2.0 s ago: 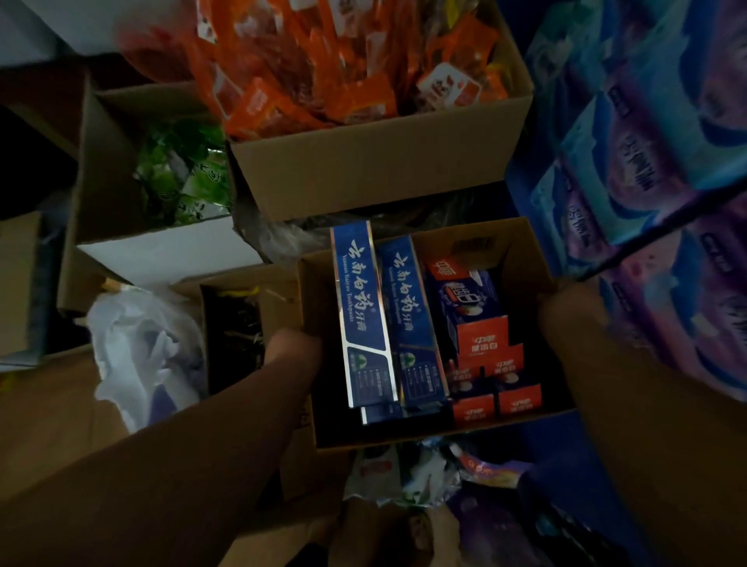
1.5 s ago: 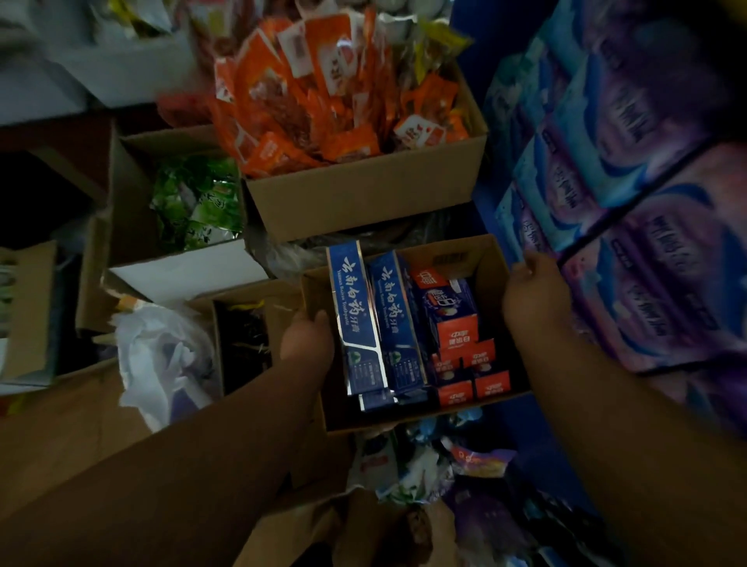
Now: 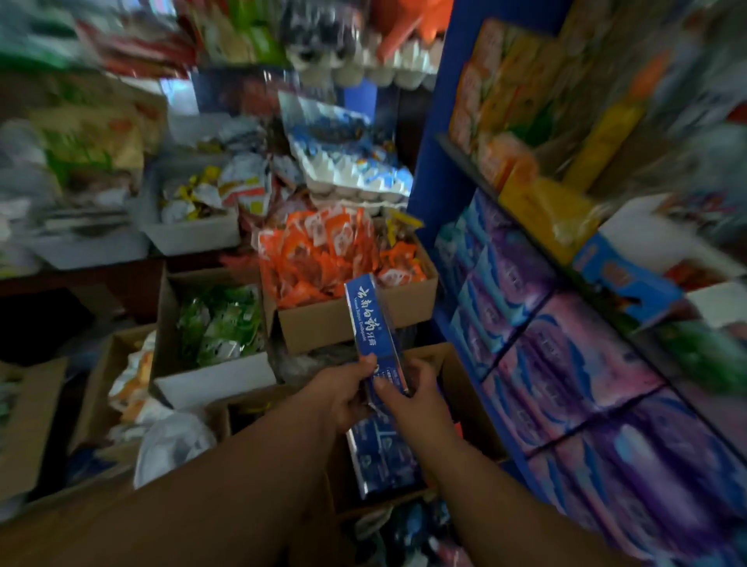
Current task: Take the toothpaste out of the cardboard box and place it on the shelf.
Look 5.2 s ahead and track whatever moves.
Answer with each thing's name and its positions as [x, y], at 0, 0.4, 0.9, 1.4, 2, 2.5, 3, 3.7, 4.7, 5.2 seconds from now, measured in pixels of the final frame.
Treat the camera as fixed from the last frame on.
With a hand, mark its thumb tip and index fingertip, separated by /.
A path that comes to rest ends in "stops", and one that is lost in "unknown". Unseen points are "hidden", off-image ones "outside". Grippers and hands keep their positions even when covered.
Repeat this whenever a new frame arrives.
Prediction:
blue Yunnan Baiyao toothpaste box: [376, 339] [462, 149] outside outside outside outside outside outside outside hidden
blue Yunnan Baiyao toothpaste box: [398, 454] [398, 454] [398, 454] [398, 454] [398, 454] [398, 454] [398, 454] [387, 409] hidden outside
left hand: [378, 359]/[387, 367] [474, 185]/[496, 173] outside outside outside outside [392, 326]/[385, 329] [385, 440]/[388, 446] outside outside
right hand: [377, 378]/[400, 359] [500, 170]/[503, 144] outside outside outside outside [425, 347]/[434, 320] [394, 450]/[402, 443] outside outside

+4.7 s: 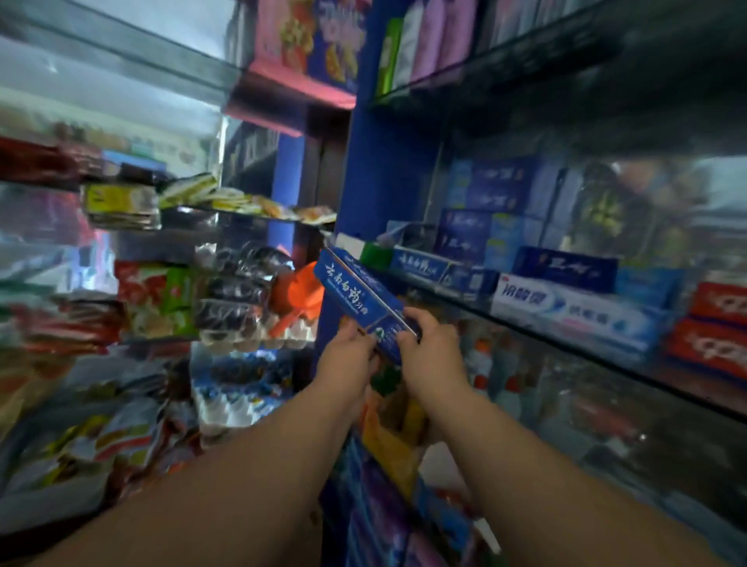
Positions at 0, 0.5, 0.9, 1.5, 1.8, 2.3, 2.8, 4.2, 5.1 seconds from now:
blue Yunnan Baiyao toothpaste box: [366, 302] [416, 265] [417, 267] [418, 267] [421, 266] hidden hidden [419, 270] [419, 270]
blue Yunnan Baiyao toothpaste box: outside outside outside outside outside outside outside [340, 345] [430, 231]
left hand: [379, 345]/[385, 322] [437, 281]/[419, 265] [428, 273]/[420, 264] [418, 278]/[419, 266] [397, 286]/[394, 271] [281, 516]/[288, 507] outside [342, 363]/[346, 348] [458, 257]/[434, 240]
right hand: [401, 331]/[402, 308] [458, 265]/[458, 253] [452, 269]/[464, 265] [450, 269]/[465, 255] [420, 272]/[427, 244] [310, 515]/[313, 488] outside [369, 362]/[370, 337] [463, 238]/[472, 223]

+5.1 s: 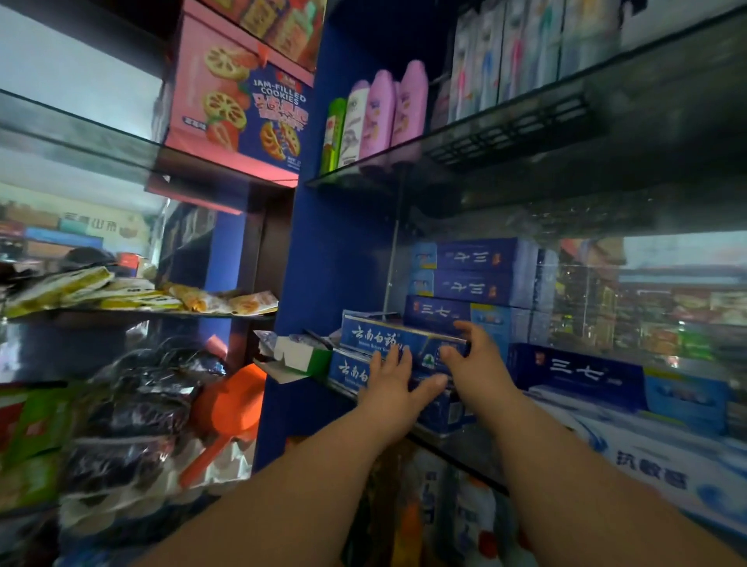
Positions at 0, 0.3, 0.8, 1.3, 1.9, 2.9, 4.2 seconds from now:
left hand: [442, 373]/[405, 344] [447, 383]/[406, 343] [443, 380]/[395, 346] [349, 445]/[323, 414] outside unknown
right hand: [444, 343]/[452, 321] [447, 340]/[467, 330] [448, 345]/[467, 325] [363, 428]/[369, 384] outside unknown

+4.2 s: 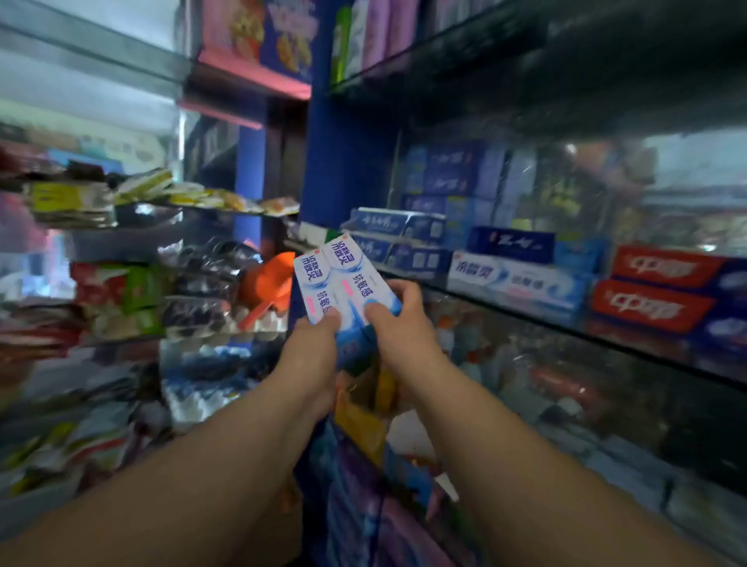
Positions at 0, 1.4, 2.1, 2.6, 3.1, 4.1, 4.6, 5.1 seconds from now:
white and blue toothpaste box: [324, 295] [487, 281] [480, 275] stops
white and blue toothpaste box: [361, 278] [503, 258] hidden hidden hidden hidden hidden hidden
red and blue Zhonghua toothpaste box: outside outside outside outside outside [289, 560] [391, 369] [666, 269]
left hand: [338, 310]/[340, 308] [526, 286]/[506, 282] [310, 427]/[309, 422] outside outside [238, 538]/[277, 554] [302, 343]/[328, 353] [559, 267]/[558, 258]
right hand: [369, 304]/[379, 284] [557, 254]/[556, 270] [336, 414]/[334, 405] outside outside [312, 564]/[318, 550] [457, 386]/[467, 348] outside

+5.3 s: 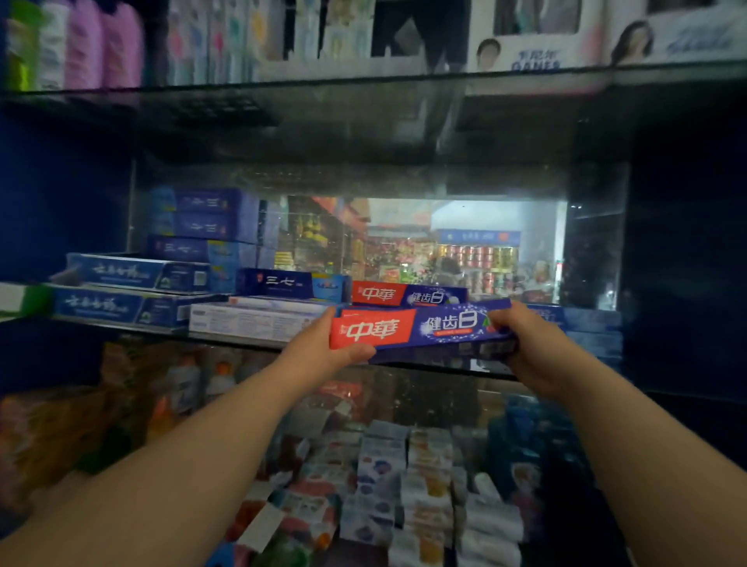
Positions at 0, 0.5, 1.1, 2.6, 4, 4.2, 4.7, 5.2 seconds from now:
left hand: [374, 342]/[353, 302] [374, 344]/[357, 297] [344, 340]/[345, 320] outside outside outside outside outside
right hand: [488, 320]/[485, 318] [464, 340]/[451, 320] [442, 345]/[463, 303] outside outside outside outside outside

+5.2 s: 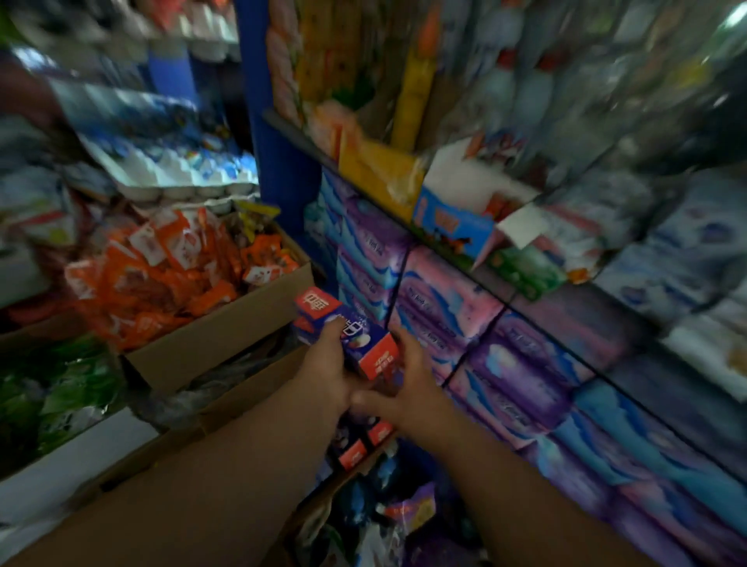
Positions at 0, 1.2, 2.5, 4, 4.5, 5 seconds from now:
red and blue Zhonghua toothpaste box: [349, 450] hidden hidden [338, 431] [336, 404] [322, 291]
red and blue Zhonghua toothpaste box: [377, 428] hidden hidden [356, 411] [358, 393] [358, 271]

